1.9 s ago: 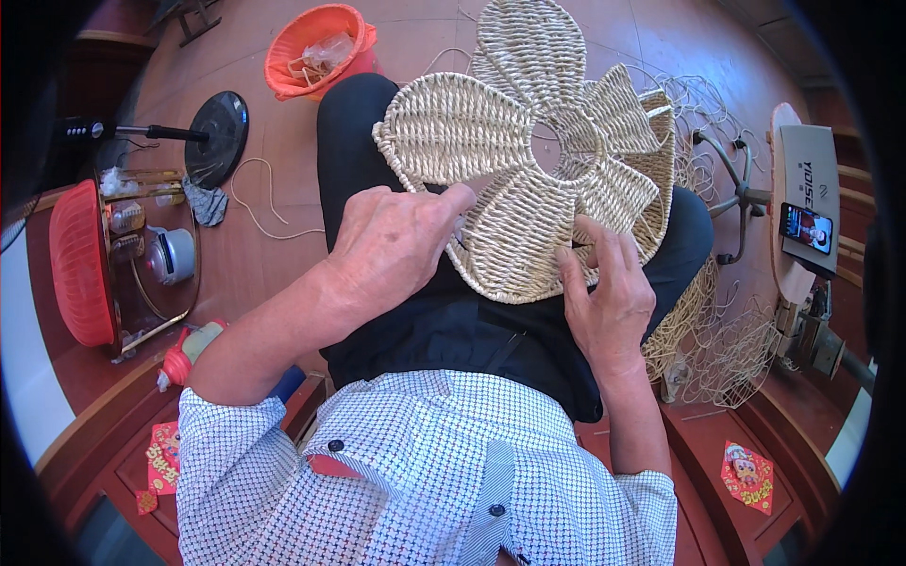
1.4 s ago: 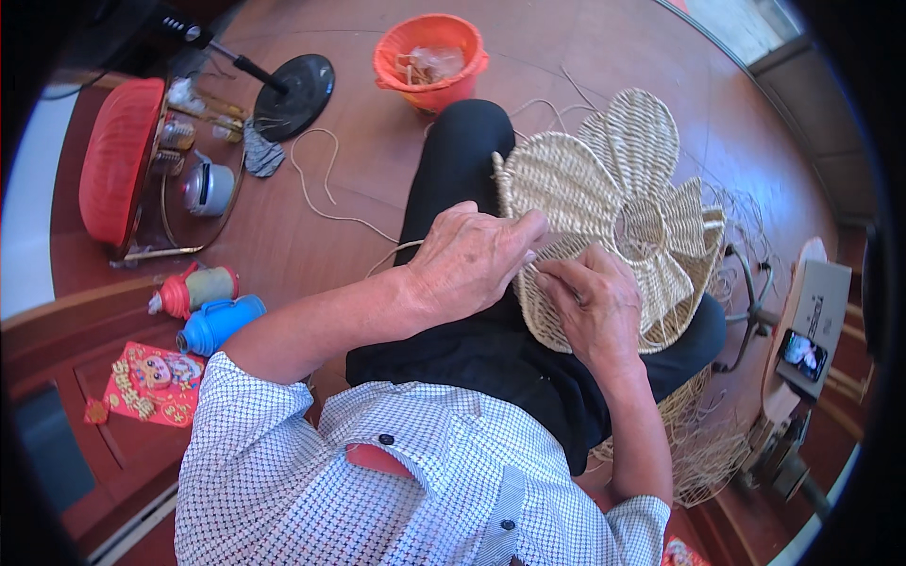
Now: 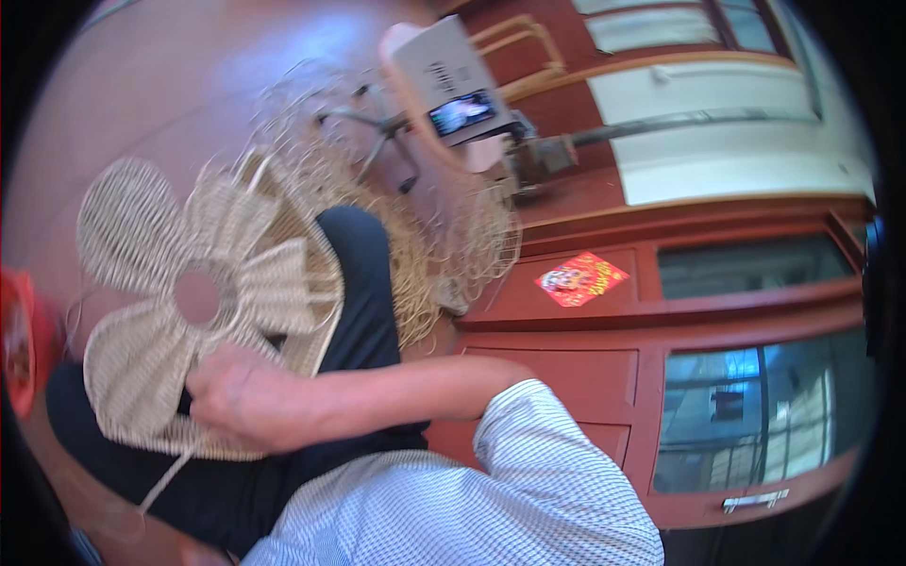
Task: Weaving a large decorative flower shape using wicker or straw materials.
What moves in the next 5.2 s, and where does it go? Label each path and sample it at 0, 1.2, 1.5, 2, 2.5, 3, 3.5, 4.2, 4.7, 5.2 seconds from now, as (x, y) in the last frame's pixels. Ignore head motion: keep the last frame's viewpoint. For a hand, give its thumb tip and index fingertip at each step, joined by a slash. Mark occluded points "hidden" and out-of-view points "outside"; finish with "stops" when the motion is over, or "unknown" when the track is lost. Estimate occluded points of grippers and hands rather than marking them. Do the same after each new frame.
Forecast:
woven flower-shaped basket: (210, 300) (182, 252) (250, 302) (223, 276) (226, 274) (232, 267) (233, 269) (229, 286) (213, 273) (213, 273)
orange-handled scissors: hidden hidden hidden (167, 422) (167, 422) (167, 422) (159, 446) (128, 463) outside (300, 536)
long straw cord: (166, 481) (142, 447) (192, 466) (180, 451) (183, 454) (188, 450) (190, 454) (192, 470) (157, 466) (145, 466)
left hand: (415, 237)/(420, 248) (493, 122)/(489, 126) (196, 202)/(200, 199) (194, 386)/(195, 382) (195, 390)/(196, 394) (183, 422)/(189, 428) (171, 424)/(178, 458) (141, 451)/(146, 450) (182, 548)/(181, 558) (304, 505)/(290, 522)
right hand: (219, 431)/(227, 422) (230, 344)/(223, 323) (386, 375)/(389, 370) (260, 382)/(238, 372) (260, 390)/(255, 376) (270, 387)/(265, 371) (266, 390)/(262, 373) (245, 406)/(239, 398) (212, 406)/(213, 394) (192, 425)/(190, 406)

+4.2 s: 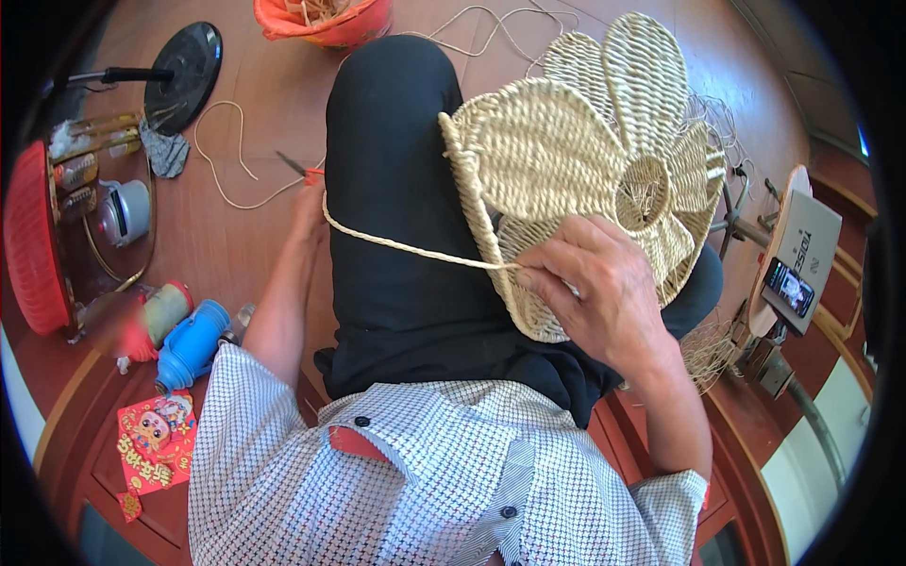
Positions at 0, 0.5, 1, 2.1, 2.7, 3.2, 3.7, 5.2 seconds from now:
woven flower-shaped basket: (602, 191) (620, 197) stops
orange-handled scissors: (304, 173) (314, 350) (515, 419) (549, 398) (543, 391) (546, 387) (550, 385) (454, 377)
long straw cord: (403, 248) (376, 208) (364, 196) (354, 158) (358, 165) (358, 167) (357, 161) (458, 18)
left hand: (318, 179)/(322, 183) (310, 280)/(291, 283) (452, 375)/(417, 369) (498, 363)/(457, 340) (482, 357)/(454, 335) (486, 357)/(455, 317) (491, 357)/(459, 320) (424, 311)/(415, 302)
right hand: (535, 274)/(538, 264) (520, 242)/(523, 236) (489, 232)/(497, 219) (472, 203)/(484, 202) (471, 221)/(486, 218) (466, 225)/(485, 225) (473, 219)/(487, 217) (672, 148)/(652, 141)

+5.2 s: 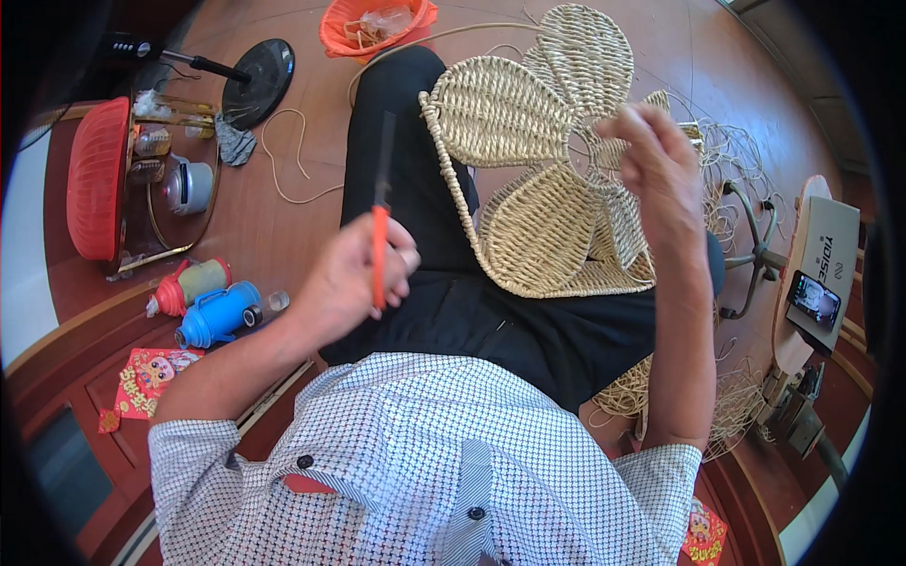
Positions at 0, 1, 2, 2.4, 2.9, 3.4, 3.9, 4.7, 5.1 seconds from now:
long straw cord: (446, 31) (573, 36) (522, 47) (323, 135) (609, 186) (594, 214) (617, 203) (502, 182) (485, 235)
left hand: (409, 252)/(405, 250) (375, 176)/(377, 177) (453, 179)/(438, 187) (465, 168)/(453, 177) (458, 59)/(439, 53) (491, 51)/(476, 44) (578, 204)/(570, 193) (276, 111)/(282, 91) (142, 183)/(139, 182)
right hand: (627, 110)/(614, 113) (700, 206)/(693, 205) (668, 189)/(669, 192) (671, 195)/(671, 197) (593, 237)/(593, 237) (555, 256)/(550, 264) (585, 240)/(576, 235) (715, 276)/(709, 270) (770, 326)/(770, 316)

